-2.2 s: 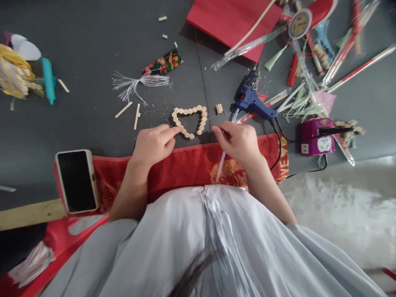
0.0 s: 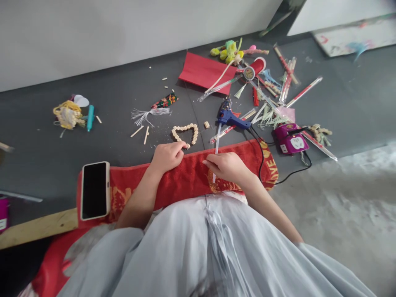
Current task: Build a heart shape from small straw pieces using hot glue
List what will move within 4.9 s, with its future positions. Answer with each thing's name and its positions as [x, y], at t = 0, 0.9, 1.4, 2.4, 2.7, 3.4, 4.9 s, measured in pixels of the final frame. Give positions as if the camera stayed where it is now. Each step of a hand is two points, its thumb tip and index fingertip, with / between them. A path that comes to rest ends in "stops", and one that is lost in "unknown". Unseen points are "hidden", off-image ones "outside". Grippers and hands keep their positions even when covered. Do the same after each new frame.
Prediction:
left hand: [178, 150]/[185, 147] [180, 149]/[184, 145] [183, 149]/[186, 143] [180, 148]/[182, 144] [181, 144]/[182, 150] [183, 139]/[184, 149] [174, 150]/[174, 136]
right hand: [205, 161]/[211, 168] [199, 147]/[196, 142] [189, 148]/[192, 147] [191, 147]/[191, 147] stops

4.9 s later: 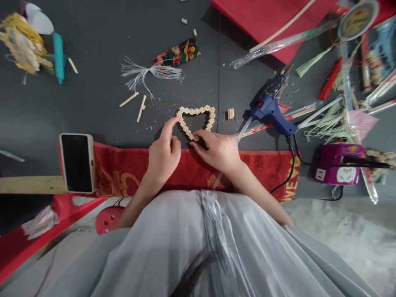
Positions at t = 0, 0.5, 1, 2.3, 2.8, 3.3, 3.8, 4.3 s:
left hand: [173, 140]/[178, 119] [174, 143]/[179, 124] [177, 147]/[182, 128] [183, 156]/[189, 137] [182, 156]/[191, 148] [186, 145]/[187, 145] [189, 130]/[187, 146] [189, 131]/[186, 144]

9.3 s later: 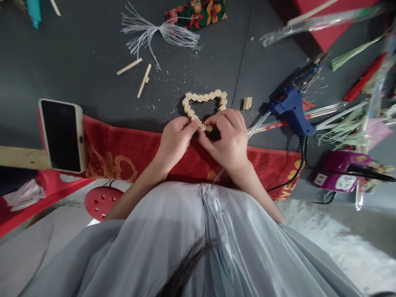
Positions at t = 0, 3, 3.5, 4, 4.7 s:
right hand: [201, 128]/[204, 128] [208, 127]/[203, 129] [210, 125]/[203, 129] [202, 127]/[199, 131] [200, 129]/[199, 131]

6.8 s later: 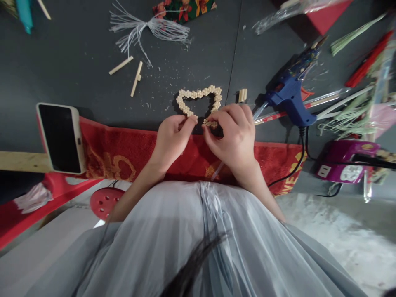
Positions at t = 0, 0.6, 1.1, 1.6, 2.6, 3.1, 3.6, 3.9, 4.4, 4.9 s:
small glued straw cluster: [210, 124] [207, 124] [206, 127] [206, 134] [208, 134] [210, 133] [211, 142] [212, 135] [209, 133] [206, 131]
right hand: [207, 124]/[207, 124] [202, 123]/[202, 122] [202, 129]/[202, 125] [204, 134]/[200, 132] [203, 138]/[201, 133] [205, 138]/[204, 133] [207, 144]/[205, 144] [210, 134]/[205, 135] [202, 139]/[198, 134] [203, 139]/[201, 138]

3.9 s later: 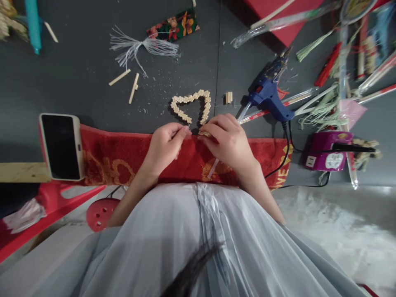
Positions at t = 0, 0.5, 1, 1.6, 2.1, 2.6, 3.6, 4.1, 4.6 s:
tiny straw piece: hidden hidden hidden hidden [193, 130] [201, 137] [221, 143] [217, 140] [220, 133]
blue hot glue gun: [268, 93] [268, 93] [268, 93] [268, 93] [268, 93] [268, 93] [269, 90] [261, 84] [349, 77]
left hand: [189, 127]/[189, 137] [196, 134]/[192, 143] [195, 137]/[191, 141] [188, 127]/[187, 129] [194, 132]/[192, 137] [201, 140]/[196, 142] [224, 146]/[217, 145] [226, 145]/[211, 142] [227, 141]/[212, 137]
right hand: [203, 133]/[199, 134] [196, 137]/[192, 133] [197, 138]/[195, 137] [195, 123]/[193, 125] [196, 131]/[195, 134] [202, 136]/[201, 139] [266, 107]/[276, 98] [255, 103]/[268, 95] [318, 100]/[312, 92]

